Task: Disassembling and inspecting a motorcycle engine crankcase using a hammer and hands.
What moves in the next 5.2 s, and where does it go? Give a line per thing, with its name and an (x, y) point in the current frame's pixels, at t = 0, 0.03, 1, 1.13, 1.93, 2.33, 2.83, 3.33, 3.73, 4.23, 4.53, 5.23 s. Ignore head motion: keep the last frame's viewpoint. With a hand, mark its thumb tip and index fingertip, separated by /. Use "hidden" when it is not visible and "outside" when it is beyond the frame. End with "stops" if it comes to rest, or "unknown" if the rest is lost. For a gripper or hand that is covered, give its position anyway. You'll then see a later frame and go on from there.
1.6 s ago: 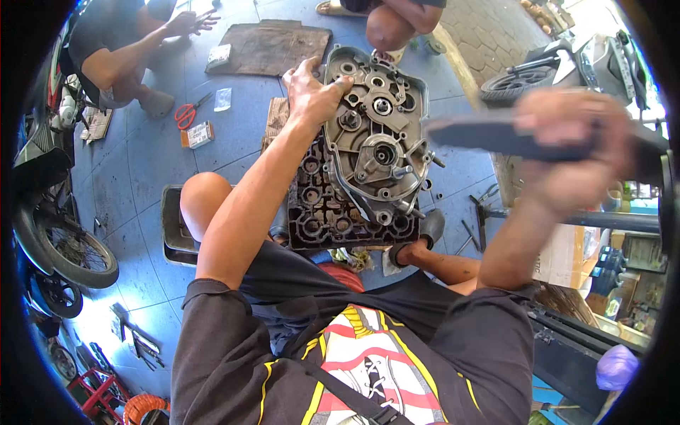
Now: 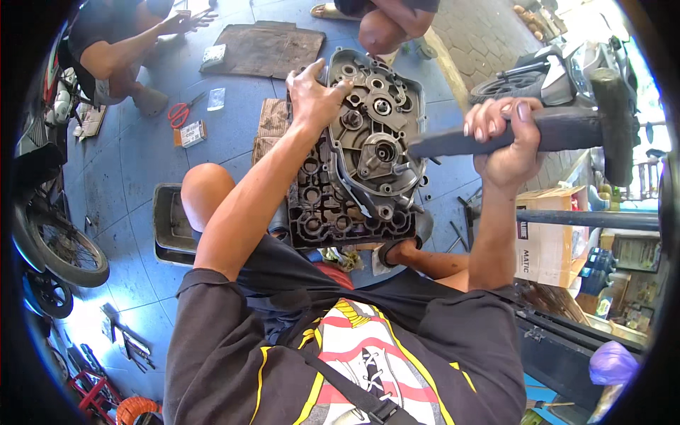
hammer with dark handle: (531, 133) (534, 128) (546, 119) (529, 125) (528, 114) (532, 132) (551, 101) (511, 88) (537, 127) (554, 99) (520, 85) (528, 138)
left hand: (349, 86)/(319, 65) (348, 85)/(317, 62) (352, 88)/(333, 67) (348, 87)/(328, 69) (350, 89)/(328, 70) (348, 88)/(330, 67) (355, 86)/(334, 66) (348, 91)/(328, 73) (343, 86)/(322, 66) (351, 89)/(332, 68) (348, 97)/(330, 78) (346, 98)/(327, 78)
right hand: (534, 100)/(511, 111) (541, 97)/(519, 107) (570, 92)/(547, 107) (532, 98)/(519, 108) (502, 76)/(489, 82) (539, 106)/(522, 112) (568, 67)/(547, 86) (482, 61)/(475, 70) (517, 96)/(506, 107) (565, 61)/(548, 82) (489, 65)/(480, 77) (502, 114)/(496, 116)

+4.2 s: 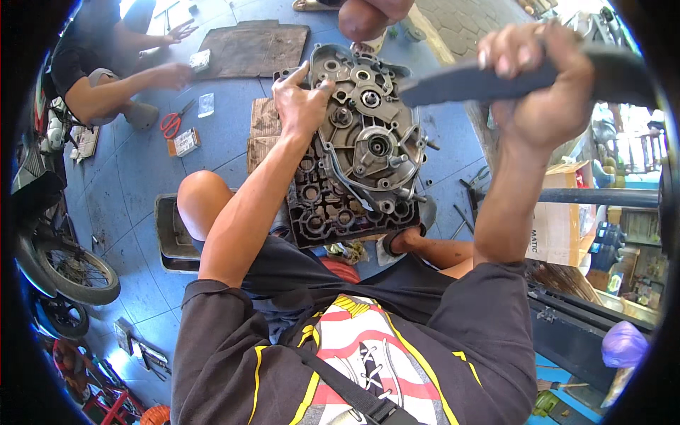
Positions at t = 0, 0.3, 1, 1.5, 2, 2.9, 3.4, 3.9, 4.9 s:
hammer with dark handle: (537, 74) (498, 62) (514, 118) (513, 129) (502, 116) outside (499, 17) (529, 72) (504, 28)
grey metal engine crankcase: (369, 129) (360, 135) (355, 134) (356, 135) (358, 132) (364, 134) (362, 140) (352, 139) (360, 137)
left hand: (328, 85)/(307, 65) (327, 93)/(306, 76) (324, 94)/(304, 76) (325, 96)/(302, 74) (326, 92)/(284, 73) (306, 75)/(295, 92) (302, 79)/(289, 87) (297, 77)/(291, 81) (303, 80)/(293, 86)
right hand: (545, 31)/(529, 56) (461, 44)/(453, 58) (483, 95)/(477, 98) (473, 106)/(470, 113) (459, 97)/(461, 105) outside outside/(464, 5) (544, 39)/(531, 61) outside/(478, 19)

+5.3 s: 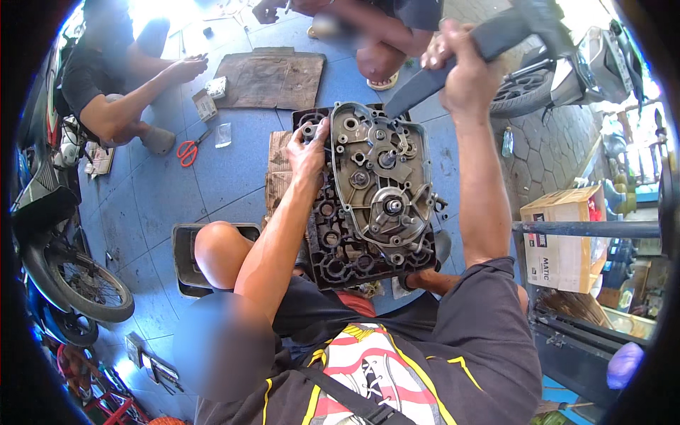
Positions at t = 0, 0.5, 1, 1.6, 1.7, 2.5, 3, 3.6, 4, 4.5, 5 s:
hammer with dark handle: (476, 51) (550, 174) (549, 194) (533, 56) (468, 66) (535, 187) (535, 213) (524, 280) (529, 281) (583, 218) (570, 196)
grey metal engine crankcase: (384, 183) (381, 180) (381, 179) (386, 180) (389, 179) (385, 178) (387, 175) (389, 173) (391, 170) (383, 172) (389, 176)
right hand: (457, 24)/(453, 44) (558, 132)/(548, 147) (541, 165)/(540, 170) (500, 23)/(496, 41) (456, 33)/(454, 47) (508, 156)/(510, 165) (560, 190)/(548, 197) (516, 253)/(519, 253) (536, 259)/(532, 258) (604, 184)/(588, 193) (586, 167)/(568, 178)

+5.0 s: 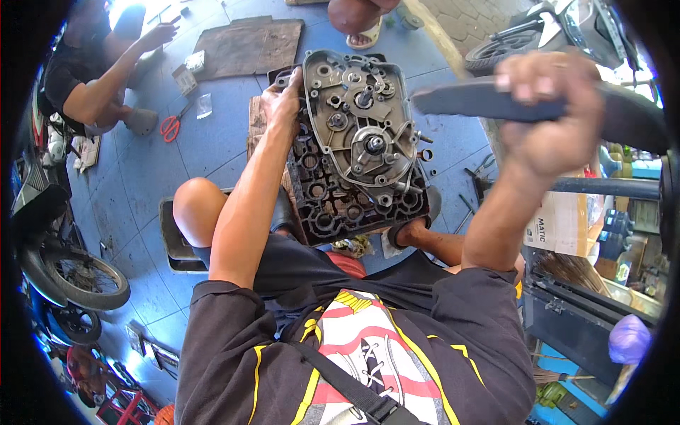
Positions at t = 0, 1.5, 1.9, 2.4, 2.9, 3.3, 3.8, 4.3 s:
hammer with dark handle: (547, 103) (508, 79) (542, 55) outside (518, 58) (537, 100) (507, 92) (519, 135)
right hand: (560, 71)/(542, 84) (468, 47)/(470, 59) (531, 11)/(527, 24) outside (491, 22)/(489, 39) (519, 70)/(511, 78) (493, 64)/(490, 79) (485, 97)/(487, 105)

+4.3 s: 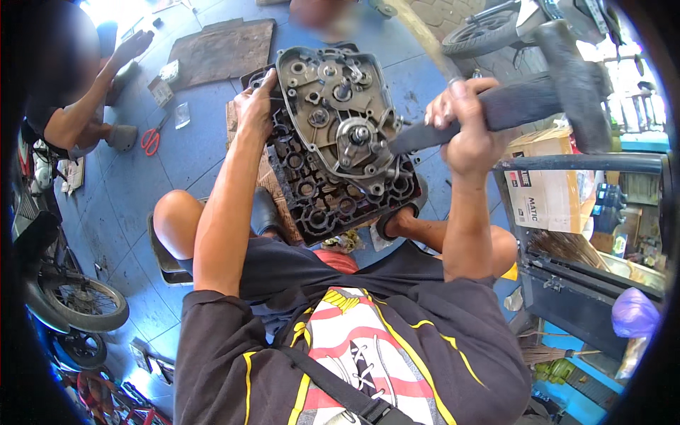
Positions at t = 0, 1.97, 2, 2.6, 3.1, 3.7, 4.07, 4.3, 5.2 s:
hammer with dark handle: (505, 112) (519, 48) (534, 48) (491, 68) (490, 74) (506, 86) (564, 134) (547, 165) hidden
grey metal engine crankcase: (342, 116) (343, 112) (345, 111) (343, 109) (342, 109) (360, 99) (367, 97) (359, 102) (348, 122)
left hand: (274, 65)/(275, 79) (274, 70)/(276, 78) (275, 69)/(277, 79) (277, 68)/(276, 78) (271, 72)/(272, 84) (292, 66)/(288, 85) (290, 63)/(292, 84) (285, 70)/(286, 85) (336, 76)/(334, 59)
right hand: (464, 74)/(467, 82) (478, 17)/(480, 33) (505, 10)/(505, 25) (473, 42)/(470, 55) (444, 52)/(447, 60) (543, 60)/(521, 66) (626, 122)/(595, 99) (599, 142)/(580, 122) (525, 236)/(514, 222)

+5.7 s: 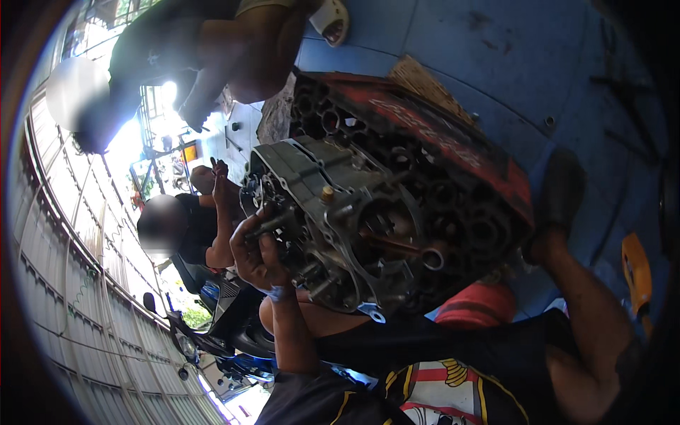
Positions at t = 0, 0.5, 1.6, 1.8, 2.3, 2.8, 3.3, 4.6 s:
hammer with dark handle: hidden hidden (82, 318) (88, 204) (291, 80) (301, 85) (274, 105) (93, 380)
grey metal engine crankcase: (324, 221) (303, 237) (316, 219) (314, 220) (312, 222) (335, 202) stops
left hand: (262, 233)/(248, 218) (291, 237)/(252, 203) (279, 188)/(257, 154) (279, 193)/(251, 155) (271, 197)/(244, 156) (257, 172)/(262, 158) (256, 169)/(260, 157) (277, 178)/(258, 155)

